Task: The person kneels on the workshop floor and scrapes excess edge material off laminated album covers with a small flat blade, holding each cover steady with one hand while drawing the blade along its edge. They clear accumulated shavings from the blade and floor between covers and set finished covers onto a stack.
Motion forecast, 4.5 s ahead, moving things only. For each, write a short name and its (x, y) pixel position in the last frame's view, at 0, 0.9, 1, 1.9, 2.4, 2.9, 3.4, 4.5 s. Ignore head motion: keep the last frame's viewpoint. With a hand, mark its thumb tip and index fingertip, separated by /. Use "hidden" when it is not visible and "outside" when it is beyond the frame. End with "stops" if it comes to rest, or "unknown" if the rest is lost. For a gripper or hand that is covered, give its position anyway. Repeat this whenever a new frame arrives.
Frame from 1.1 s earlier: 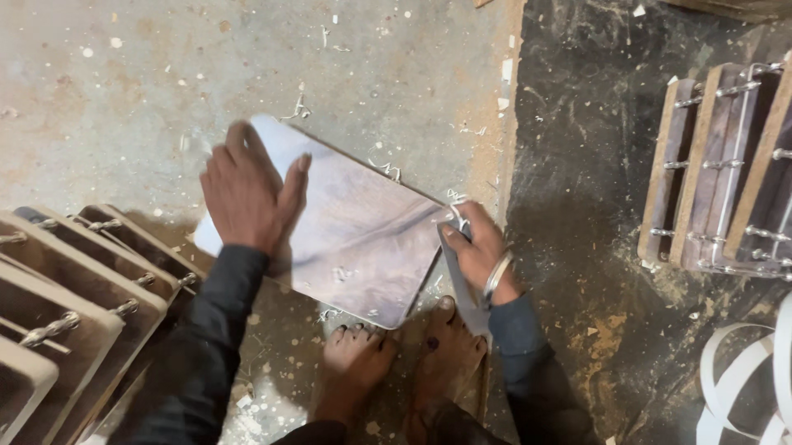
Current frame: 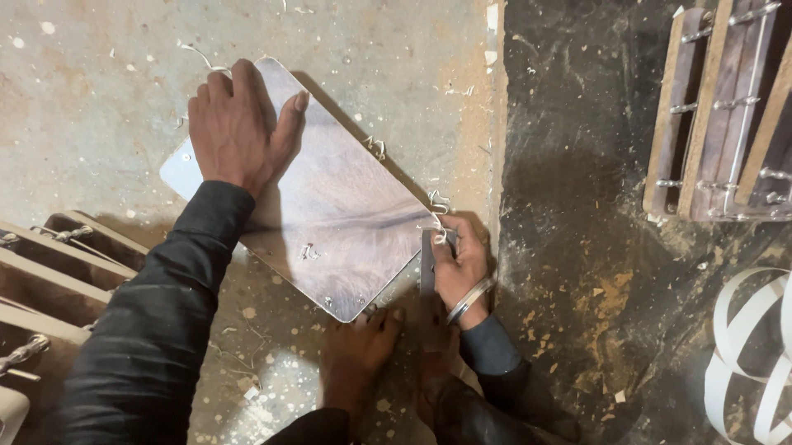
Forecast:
marbled laminate panel with metal rail: (304, 192) (313, 190) (312, 191) (341, 176) hidden hidden outside outside
flat metal scraper blade: (433, 282) (432, 176) (464, 202) (476, 235) (599, 92) (250, 302) (145, 375) (458, 196)
left hand: (312, 91)/(251, 69) (311, 89)/(252, 62) (316, 90)/(251, 39) (302, 215)/(277, 198) unknown
right hand: (435, 234)/(437, 221) (390, 136)/(393, 120) (428, 139)/(439, 118) (434, 210)/(447, 176) (489, 45)/outside (62, 380)/outside (125, 426)/outside (394, 238)/(402, 138)

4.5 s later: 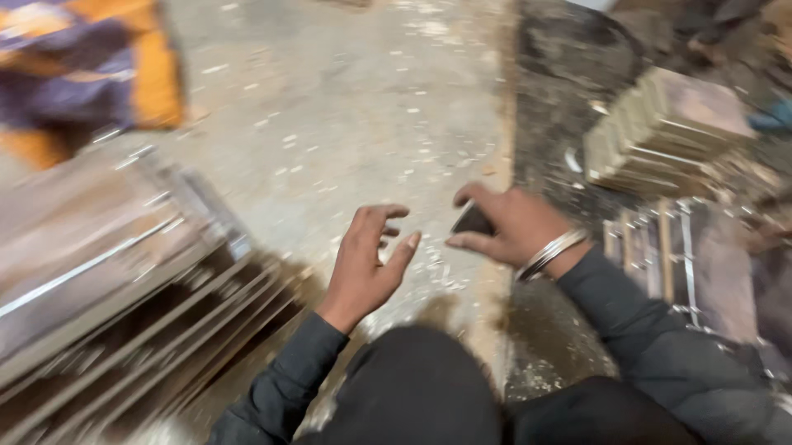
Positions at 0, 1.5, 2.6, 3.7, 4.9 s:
flat metal scraper blade: (483, 225) (457, 307) (457, 305) (456, 306) (489, 324)
left hand: (415, 239)/(406, 211) (411, 321)/(430, 258) (409, 324)/(429, 258) (406, 322)/(427, 260) (404, 321)/(412, 254)
right hand: (452, 240)/(462, 201) (447, 325)/(459, 281) (445, 324)/(460, 279) (444, 327)/(458, 283) (488, 311)/(503, 321)

